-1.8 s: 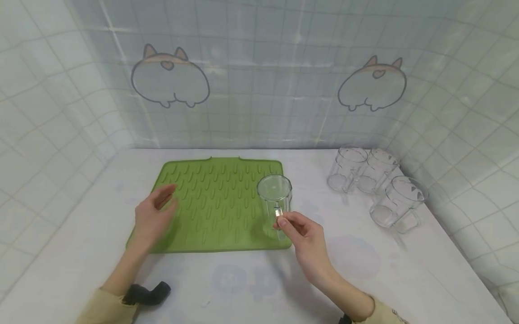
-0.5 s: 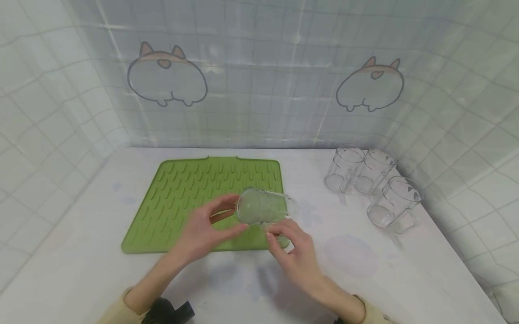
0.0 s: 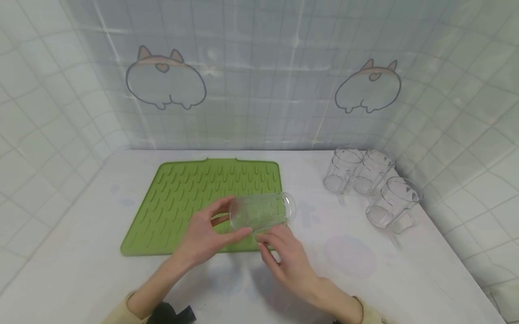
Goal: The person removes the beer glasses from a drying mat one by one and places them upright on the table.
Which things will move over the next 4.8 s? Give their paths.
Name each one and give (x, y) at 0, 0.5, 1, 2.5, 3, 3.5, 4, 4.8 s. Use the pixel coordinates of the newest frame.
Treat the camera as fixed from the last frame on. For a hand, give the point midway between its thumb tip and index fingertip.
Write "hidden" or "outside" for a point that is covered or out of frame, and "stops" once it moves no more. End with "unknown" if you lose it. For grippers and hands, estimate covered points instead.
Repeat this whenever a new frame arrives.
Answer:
clear glass beer mug: (261, 212) (254, 212) (250, 208) (254, 201) (257, 201) (260, 204) (261, 204) (280, 197)
left hand: (235, 214) (228, 212) (222, 207) (224, 210) (227, 217) (233, 224) (234, 222) (164, 199)
right hand: (250, 244) (249, 241) (264, 226) (275, 217) (278, 215) (277, 217) (274, 219) (287, 215)

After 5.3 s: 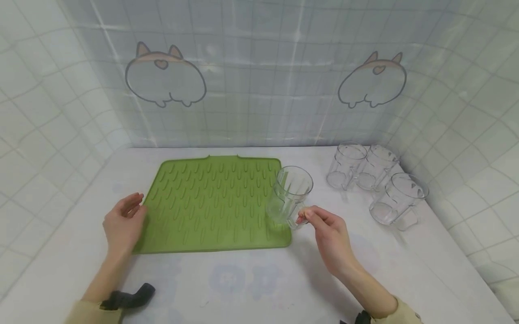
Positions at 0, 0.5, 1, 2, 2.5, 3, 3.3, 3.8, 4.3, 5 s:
clear glass beer mug: (289, 195) (294, 197) (302, 194) (317, 192) (325, 191) (333, 192) (338, 192) (346, 192) (350, 193) (359, 194)
right hand: (296, 215) (301, 217) (307, 215) (322, 208) (329, 208) (339, 207) (345, 206) (354, 206) (361, 208) (373, 208)

